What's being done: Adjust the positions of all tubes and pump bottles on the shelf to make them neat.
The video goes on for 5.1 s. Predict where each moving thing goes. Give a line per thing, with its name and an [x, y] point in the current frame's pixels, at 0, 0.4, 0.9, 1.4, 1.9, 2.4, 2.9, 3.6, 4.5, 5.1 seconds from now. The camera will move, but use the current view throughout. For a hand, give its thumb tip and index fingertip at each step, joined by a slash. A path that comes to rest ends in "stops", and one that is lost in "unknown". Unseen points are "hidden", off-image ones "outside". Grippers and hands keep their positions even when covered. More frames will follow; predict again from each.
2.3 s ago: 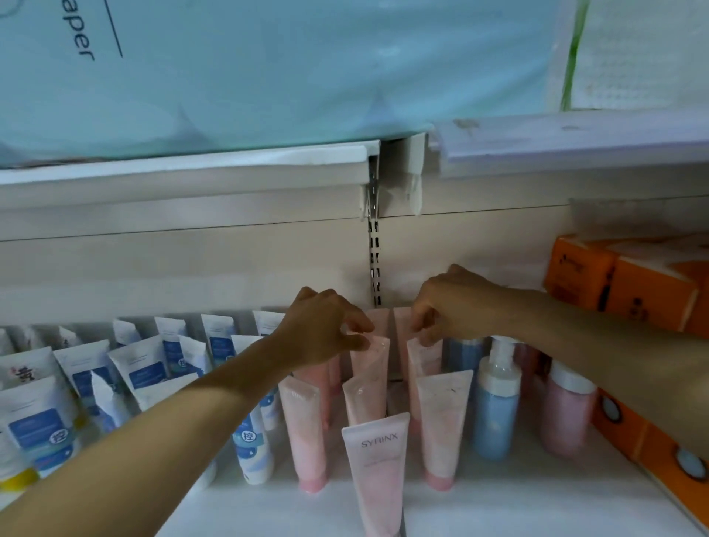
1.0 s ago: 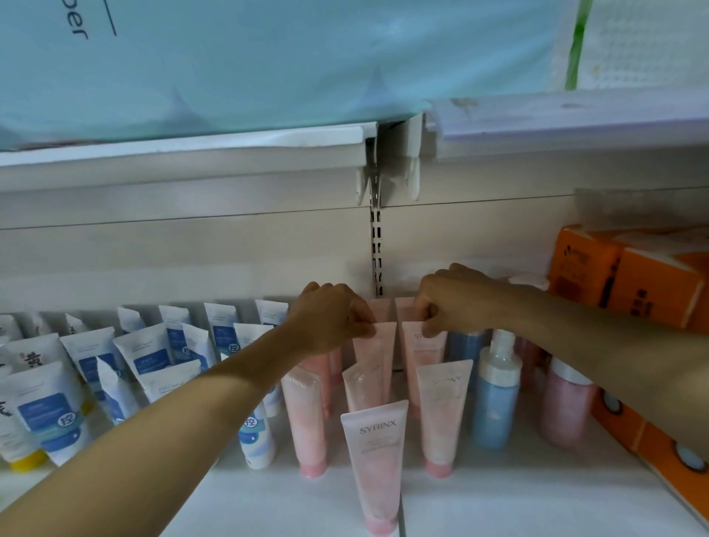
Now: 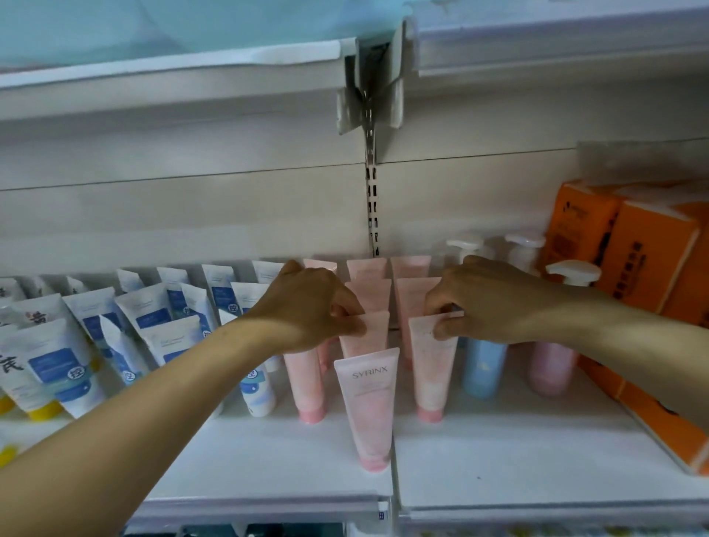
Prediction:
pale pink SYRINX tube: [370, 407] [370, 407] [370, 407] [370, 407] [370, 407] [381, 402] [455, 396] [457, 394] [450, 397] [376, 397]
pink tube: [366, 335] [368, 338] [368, 337] [350, 354] [350, 354] [350, 354] [350, 354] [364, 370] [361, 346] [361, 346]
left hand: [368, 316]/[359, 316] [371, 317]/[368, 316] [373, 316]/[369, 315] [357, 287]/[370, 272] [327, 390]/[319, 378] [361, 453]/[373, 429] [371, 444]/[364, 422] [398, 424]/[364, 368] [372, 442]/[340, 384] [351, 463]/[350, 404]
right hand: [430, 327]/[448, 322] [427, 326]/[445, 323] [428, 329]/[450, 326] [398, 307]/[397, 295] [390, 433]/[403, 411] [362, 466]/[370, 426] [430, 461]/[450, 441] [433, 457]/[452, 435] [436, 464]/[450, 445] [359, 464]/[370, 424]

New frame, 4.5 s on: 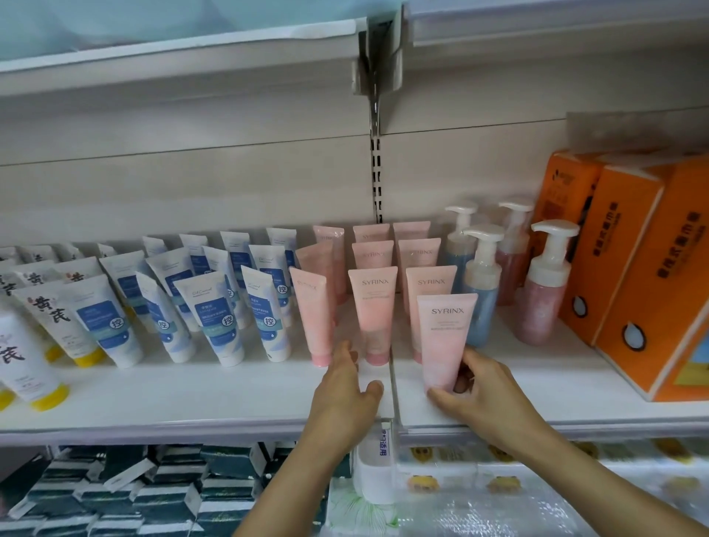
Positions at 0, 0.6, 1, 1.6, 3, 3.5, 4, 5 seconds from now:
pale pink SYRINX tube: [444, 340] [380, 341] [379, 340] [381, 346] stops
left hand: [376, 378]/[348, 333] [358, 393]/[357, 347] [363, 389]/[359, 345] [354, 370]/[349, 355] [316, 243]/[311, 244] [313, 242]/[315, 242] [313, 240]/[315, 242] [308, 271]/[313, 271]
right hand: [431, 393]/[443, 377] [366, 392]/[375, 362] [364, 392]/[373, 360] [396, 379]/[407, 349] [332, 228]/[341, 226] [336, 226]/[339, 228] [324, 246]/[332, 244] [323, 251]/[332, 250]

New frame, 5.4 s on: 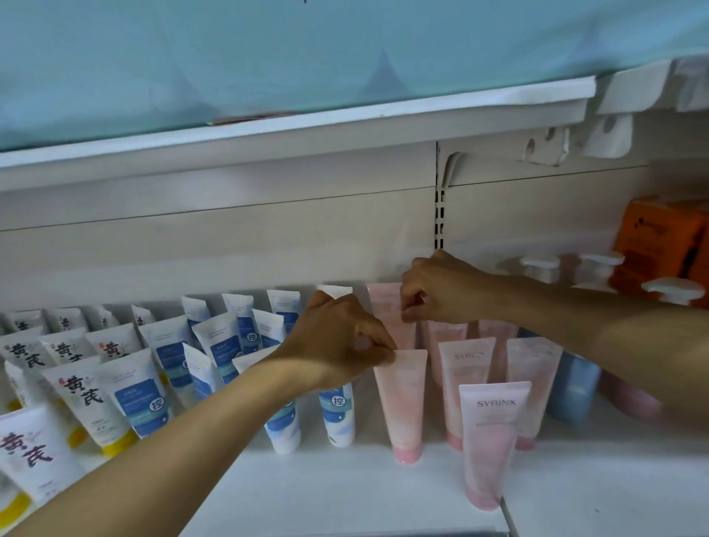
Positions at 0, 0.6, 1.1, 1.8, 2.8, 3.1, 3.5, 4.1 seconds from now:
left hand: [396, 345]/[398, 348] [401, 353]/[393, 359] [402, 347]/[398, 350] [402, 346]/[397, 346] [388, 300]/[387, 301] [387, 303]/[383, 305] [377, 286]/[379, 289] [316, 283]/[325, 279]
right hand: [396, 314]/[406, 311] [399, 313]/[406, 311] [399, 315]/[408, 313] [397, 274]/[403, 279] [396, 287]/[405, 289] [396, 288]/[400, 288] [396, 269]/[400, 275] [418, 275]/[412, 278]

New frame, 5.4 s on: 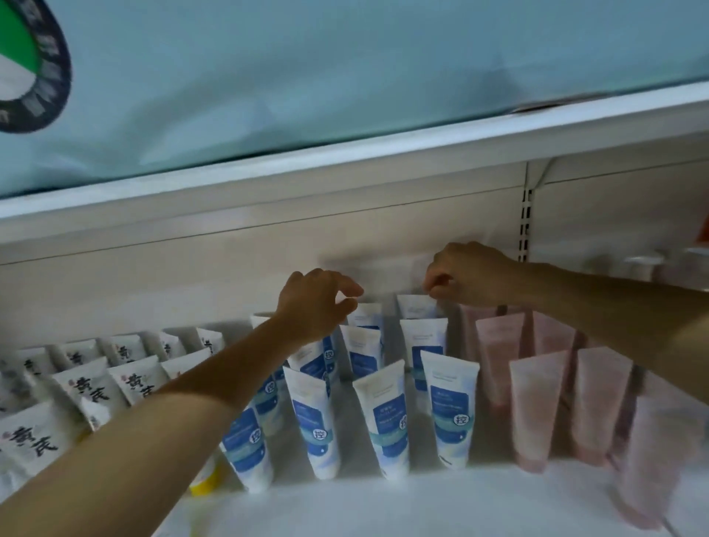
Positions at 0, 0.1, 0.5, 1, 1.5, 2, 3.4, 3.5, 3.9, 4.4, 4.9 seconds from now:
white and blue tube: [362, 350] [362, 350] [362, 350] [362, 350] [362, 350] [362, 350] [373, 350] stops
left hand: [354, 292]/[361, 290] [360, 290]/[366, 284] [365, 293]/[365, 291] [368, 294]/[361, 298] [370, 294]/[366, 294] [366, 289]/[369, 292] [370, 321]/[373, 320] [372, 321]/[375, 321] [375, 326]/[375, 327] stops
right hand: [431, 291]/[434, 298] [429, 287]/[438, 296] [420, 295]/[428, 301] [415, 291]/[415, 295] [416, 291]/[414, 293] [422, 290]/[422, 295] [432, 320]/[439, 323] stops

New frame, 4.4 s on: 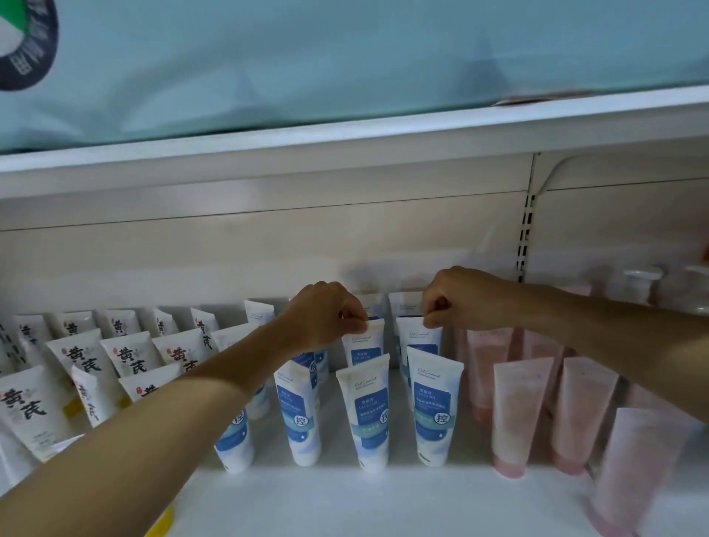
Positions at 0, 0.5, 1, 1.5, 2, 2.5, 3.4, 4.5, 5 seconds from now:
white and blue tube: [433, 405] [433, 405] [433, 405] [433, 405] [433, 405] [433, 406] [433, 414] [438, 418] [439, 419]
left hand: [365, 321]/[366, 322] [365, 321]/[366, 321] [365, 324]/[366, 324] [366, 322]/[366, 322] [366, 306]/[366, 298] [384, 361]/[368, 361] [379, 364]/[373, 363] [384, 368]/[378, 362] [361, 317]/[360, 306]
right hand: [421, 320]/[426, 323] [422, 321]/[428, 326] [423, 322]/[428, 330] [422, 322]/[427, 328] [417, 312]/[419, 314] [422, 372]/[450, 368] [434, 371]/[450, 377] [434, 376]/[443, 378] [428, 318]/[428, 319]

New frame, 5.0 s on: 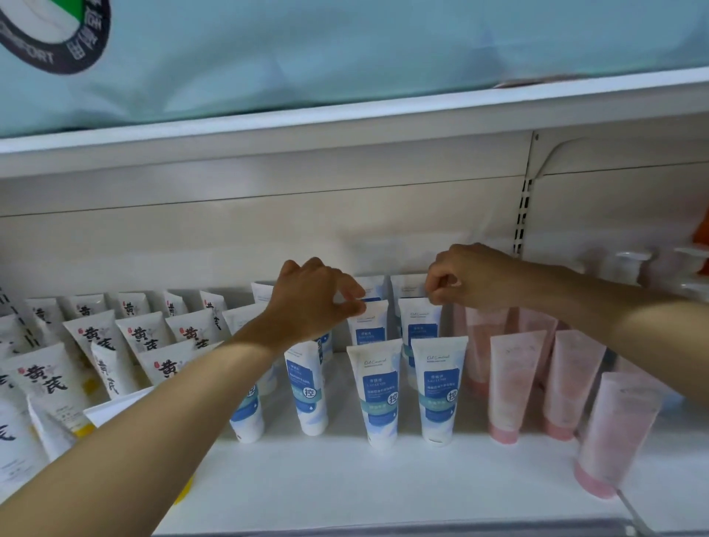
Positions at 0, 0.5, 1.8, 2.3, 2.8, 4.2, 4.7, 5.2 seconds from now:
white and blue tube: [243, 318] [243, 318] [243, 318] [243, 318] [243, 318] [253, 328] stops
left hand: [365, 295]/[364, 286] [355, 283]/[357, 278] [252, 285]/[266, 273] [266, 278]/[266, 281] [271, 280]/[270, 284] [256, 312]/[257, 310] [255, 316]/[258, 314] [255, 321]/[260, 318]
right hand: [429, 296]/[428, 298] [414, 292]/[411, 290] [316, 274]/[322, 278] [323, 277]/[327, 281] [323, 274]/[328, 280] [310, 310]/[317, 315] stops

